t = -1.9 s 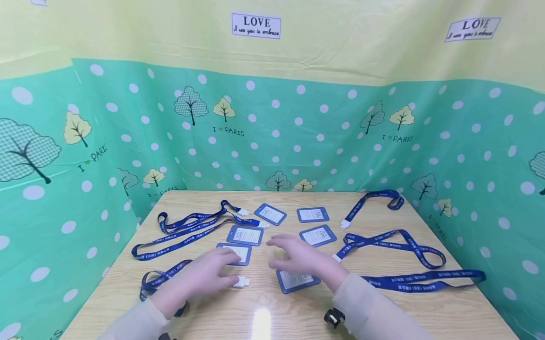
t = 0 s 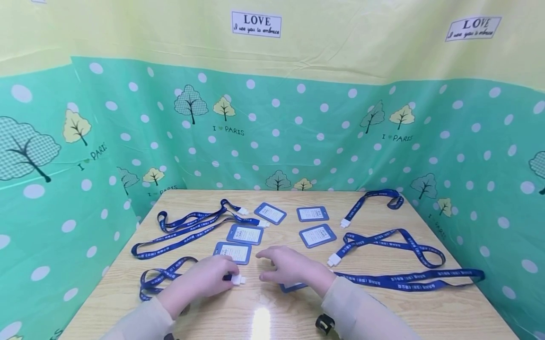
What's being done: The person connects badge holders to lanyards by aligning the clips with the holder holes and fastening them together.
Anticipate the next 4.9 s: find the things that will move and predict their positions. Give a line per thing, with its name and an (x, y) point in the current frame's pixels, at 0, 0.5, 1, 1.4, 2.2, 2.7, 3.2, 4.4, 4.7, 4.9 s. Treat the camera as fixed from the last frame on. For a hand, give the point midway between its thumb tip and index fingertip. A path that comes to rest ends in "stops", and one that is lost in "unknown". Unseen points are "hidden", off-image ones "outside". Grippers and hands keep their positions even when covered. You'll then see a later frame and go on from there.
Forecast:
blue lanyard with white clip: (168, 273) (163, 273) (157, 272) stops
blue badge holder with white card: (233, 252) (233, 252) (233, 252) (233, 252) (233, 252) (231, 253) (232, 253) (245, 259) (245, 264) (244, 264)
left hand: (234, 285) (224, 282) (208, 278) stops
right hand: (253, 269) (247, 272) (241, 274) (240, 272) (237, 263) (237, 273) (240, 276) (254, 280) (253, 284) (251, 280)

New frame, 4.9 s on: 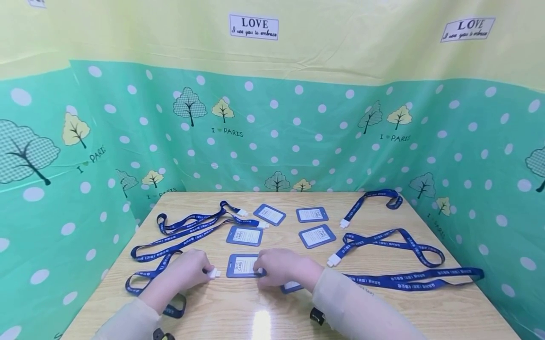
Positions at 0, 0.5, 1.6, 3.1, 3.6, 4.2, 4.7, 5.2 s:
left hand: (207, 279) (207, 279) (208, 278) (210, 271) (210, 270) (213, 268) (215, 268) (218, 268)

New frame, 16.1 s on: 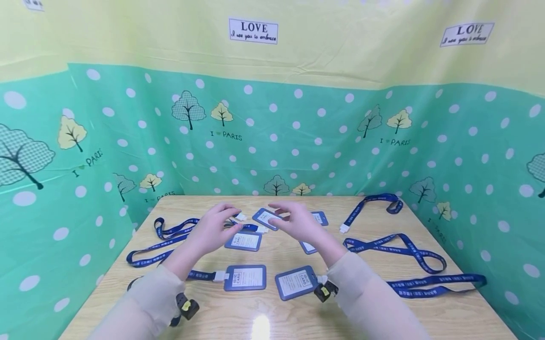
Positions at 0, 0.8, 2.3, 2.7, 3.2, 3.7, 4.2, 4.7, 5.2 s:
left hand: (238, 220) (248, 212) (260, 221) (262, 226) (261, 231) (261, 232) (260, 231) (250, 230) (238, 229)
right hand: (264, 214) (278, 204) (288, 211) (286, 217) (285, 221) (284, 222) (283, 222) (279, 222) (271, 223)

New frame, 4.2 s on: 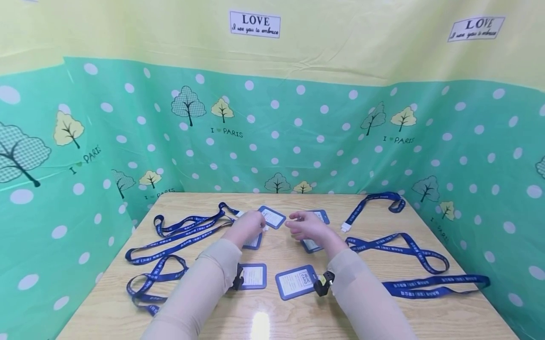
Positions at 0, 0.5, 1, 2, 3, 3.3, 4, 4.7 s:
blue lanyard with white clip: (170, 250) (165, 253) (155, 258) (144, 265) (138, 267) stops
left hand: (260, 230) (251, 229) (238, 228) (213, 232) (209, 245) stops
right hand: (284, 221) (280, 221) (272, 222) (261, 226) (256, 238) (255, 231) (253, 212) (247, 230)

